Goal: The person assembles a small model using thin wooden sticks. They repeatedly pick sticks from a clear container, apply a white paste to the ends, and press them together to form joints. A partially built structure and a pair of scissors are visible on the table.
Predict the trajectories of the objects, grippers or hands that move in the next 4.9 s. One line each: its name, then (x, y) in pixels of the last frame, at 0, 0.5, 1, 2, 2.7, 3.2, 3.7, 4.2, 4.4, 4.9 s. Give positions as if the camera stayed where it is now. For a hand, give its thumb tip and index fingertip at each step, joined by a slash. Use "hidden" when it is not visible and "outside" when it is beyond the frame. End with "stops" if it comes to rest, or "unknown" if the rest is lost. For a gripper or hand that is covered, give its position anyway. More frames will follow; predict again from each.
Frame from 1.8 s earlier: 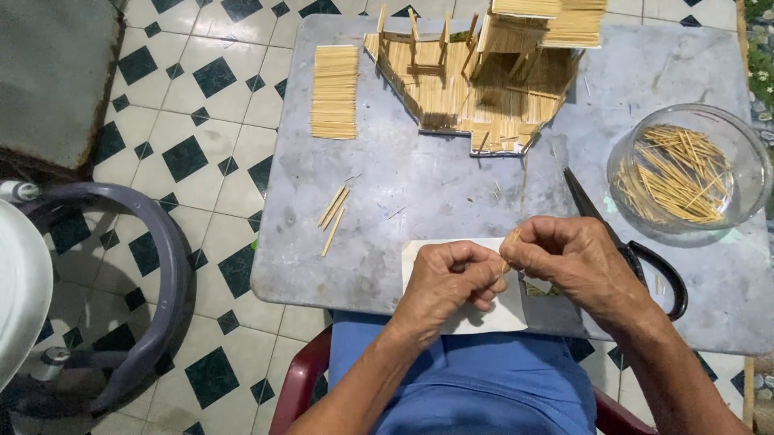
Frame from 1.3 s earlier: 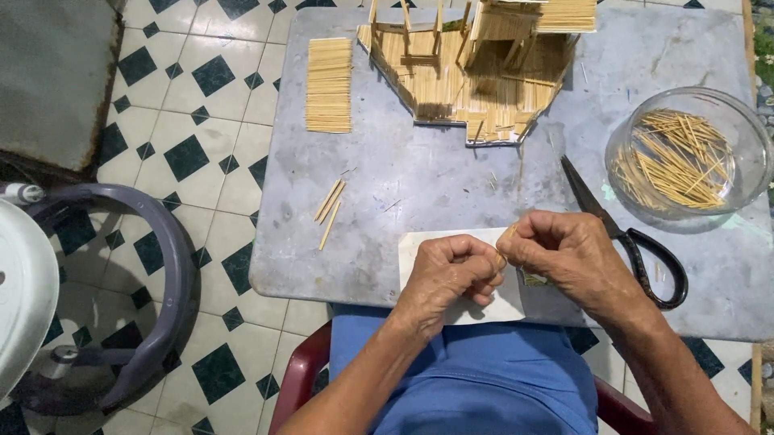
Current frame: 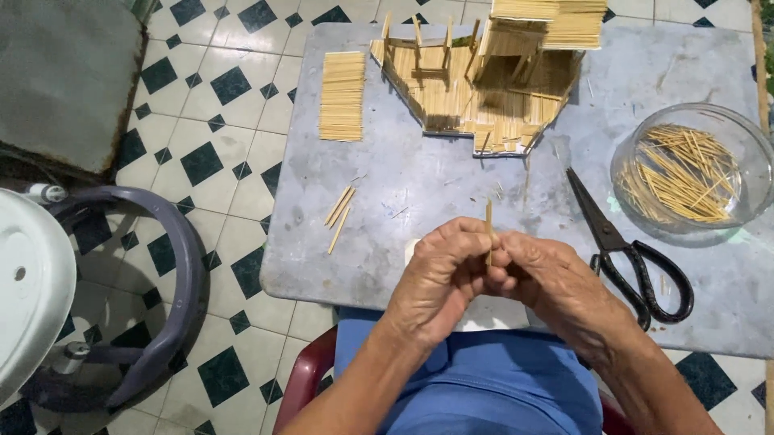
small bundle of thin wooden sticks: (489, 232) (493, 235) (499, 237) (499, 252) (509, 268) (526, 256) (527, 258) (512, 248) (507, 245) (500, 241)
left hand: (492, 240)/(494, 241) (485, 251)/(486, 257) (495, 249)/(487, 261) (482, 263)/(485, 265) (497, 272)/(498, 272) (510, 259)/(511, 261) (507, 262)/(517, 263) (490, 252)/(495, 252) (484, 253)/(493, 253) (484, 247)/(485, 251)
right hand: (507, 234)/(488, 261) (511, 247)/(499, 246) (508, 247)/(499, 251) (506, 251)/(506, 248) (523, 265)/(530, 272) (543, 254)/(551, 264) (531, 256)/(549, 268) (534, 250)/(540, 254) (529, 247)/(534, 249) (520, 241)/(526, 243)

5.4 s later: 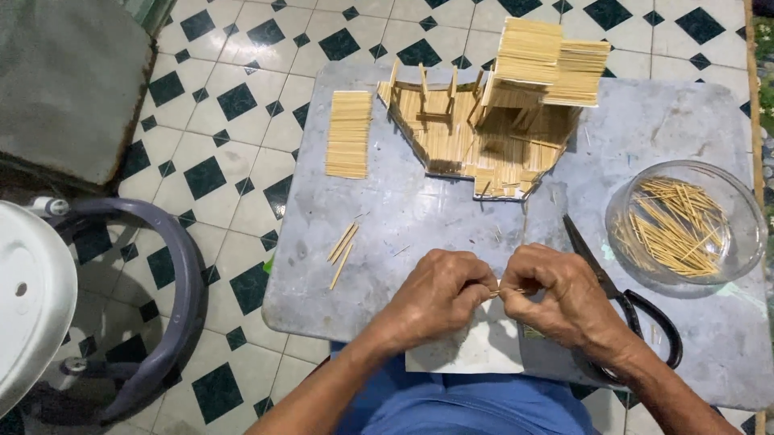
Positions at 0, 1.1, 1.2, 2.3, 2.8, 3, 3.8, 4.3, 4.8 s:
small bundle of thin wooden sticks: (501, 291) (488, 304) (488, 305) hidden hidden hidden hidden (499, 319) (514, 291)
left hand: (482, 287)/(477, 301) (475, 298)/(467, 312) (476, 299)/(467, 314) (477, 303)/(476, 308) (473, 279)/(479, 284) (474, 284)/(476, 291) (476, 307)/(472, 314) (491, 318)/(489, 325) (509, 291)/(506, 301)
right hand: (503, 286)/(518, 295) (486, 294)/(504, 306) (487, 294)/(505, 306) (513, 297)/(526, 305) (496, 274)/(507, 289) (502, 282)/(509, 296) (500, 307)/(509, 307) (511, 321)/(522, 328) (520, 289)/(532, 300)

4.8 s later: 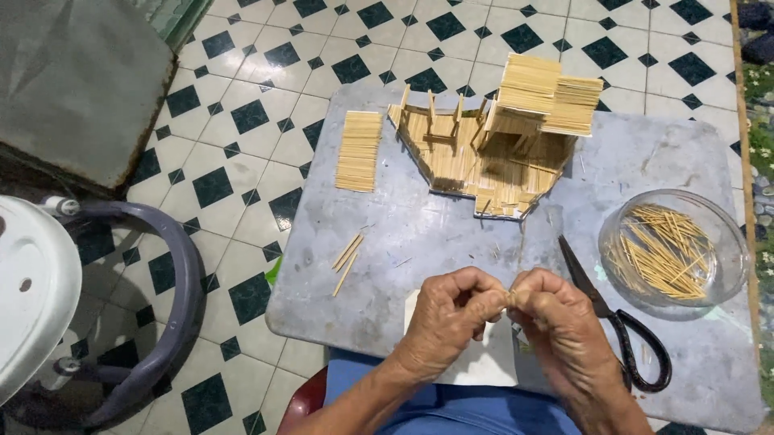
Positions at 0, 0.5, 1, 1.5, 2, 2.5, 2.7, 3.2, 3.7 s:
small bundle of thin wooden sticks: (509, 298) (505, 303) (494, 285) (487, 282) (501, 278) (510, 271) (515, 270) (521, 254) (533, 244)
left hand: (504, 296)/(501, 306) (472, 263)/(473, 266) (488, 279)/(492, 283) (481, 268)/(486, 275) (500, 276)/(504, 280) (509, 269)/(512, 280) (514, 271)/(515, 280) (523, 255)/(526, 262) (532, 246)/(536, 253)
right hand: (514, 298)/(525, 308) (509, 298)/(511, 314) (497, 289)/(490, 297) (493, 292)/(491, 283) (501, 291)/(516, 281) (511, 283)/(523, 282) (513, 281)/(523, 282) (519, 261)/(529, 274) (532, 249)/(520, 236)

